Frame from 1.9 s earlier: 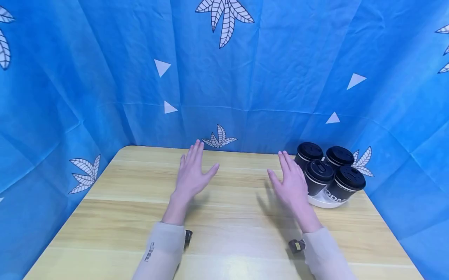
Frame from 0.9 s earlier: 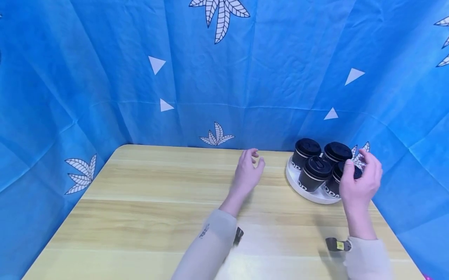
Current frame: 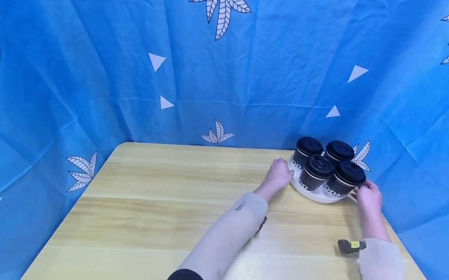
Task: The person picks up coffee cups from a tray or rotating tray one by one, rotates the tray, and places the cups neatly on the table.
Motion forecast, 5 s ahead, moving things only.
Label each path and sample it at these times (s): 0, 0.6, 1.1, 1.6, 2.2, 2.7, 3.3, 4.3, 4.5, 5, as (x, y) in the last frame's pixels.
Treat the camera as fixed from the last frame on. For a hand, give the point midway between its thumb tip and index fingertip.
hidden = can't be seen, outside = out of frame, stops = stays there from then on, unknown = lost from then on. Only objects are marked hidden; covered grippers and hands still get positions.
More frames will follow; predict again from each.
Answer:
white round tray: (318, 184) (318, 184) (310, 182) (292, 180) (267, 176) (242, 175) (227, 175) stops
black lidded coffee cup: (345, 179) (345, 178) (335, 177) (315, 174) (288, 168) (261, 167) (244, 168) stops
black lidded coffee cup: (337, 154) (337, 154) (329, 154) (310, 151) (281, 146) (255, 144) (239, 144) stops
left hand: (287, 167) (289, 172) (281, 170) (264, 171) (238, 170) (213, 172) (196, 174) (196, 170) stops
right hand: (361, 182) (349, 187) (340, 187) (323, 182) (295, 176) (270, 172) (255, 173) (258, 152) (254, 154) (246, 163)

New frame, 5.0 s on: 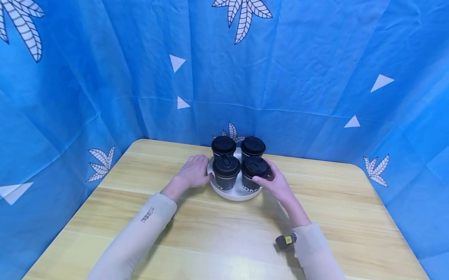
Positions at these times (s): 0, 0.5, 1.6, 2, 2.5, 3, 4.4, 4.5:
black lidded coffee cup: (254, 173) (254, 173) (255, 172) (256, 171) (259, 168) (266, 164) (287, 161) (289, 161)
right hand: (257, 168) (253, 173) (254, 172) (254, 171) (257, 167) (264, 163) (286, 160) (287, 160)

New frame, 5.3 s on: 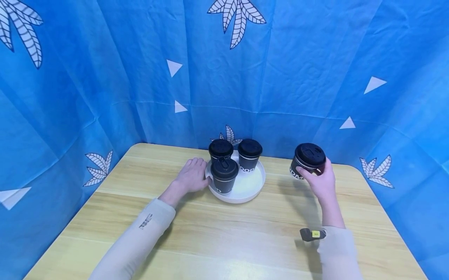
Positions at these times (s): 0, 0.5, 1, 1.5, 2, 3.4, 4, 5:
black lidded coffee cup: (307, 162) (323, 165) (336, 167) (347, 173) (348, 178) stops
right hand: (306, 160) (322, 162) (336, 166) (349, 172) (350, 178) (360, 168) (351, 157) (302, 158)

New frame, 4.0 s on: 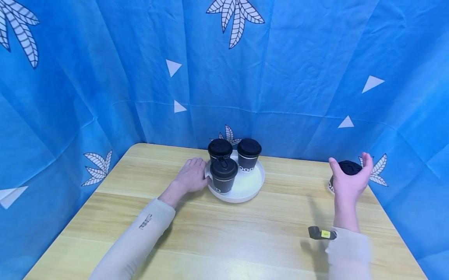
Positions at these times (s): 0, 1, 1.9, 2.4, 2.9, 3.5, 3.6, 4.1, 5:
left hand: (204, 174) (204, 173) (204, 174) (204, 173) (203, 169) (202, 170) (202, 170) (201, 169) (200, 166)
right hand: (350, 156) (301, 157) (272, 170) (263, 176) (261, 177) stops

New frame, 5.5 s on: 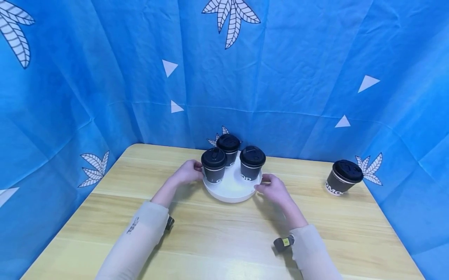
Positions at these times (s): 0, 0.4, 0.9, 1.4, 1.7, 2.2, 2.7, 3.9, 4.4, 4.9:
right hand: (257, 181) (258, 181) (260, 178) (257, 180) (258, 180) (262, 175) (271, 162) (252, 167) stops

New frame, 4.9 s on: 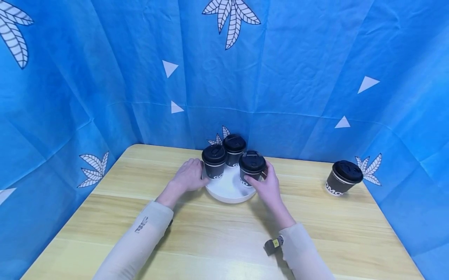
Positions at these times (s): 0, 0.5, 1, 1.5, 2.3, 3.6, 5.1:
black lidded coffee cup: (252, 169) (254, 165) (258, 162) (267, 159) (279, 158) (293, 161) (310, 167)
right hand: (252, 168) (254, 166) (258, 162) (266, 160) (279, 158) (293, 161) (310, 166)

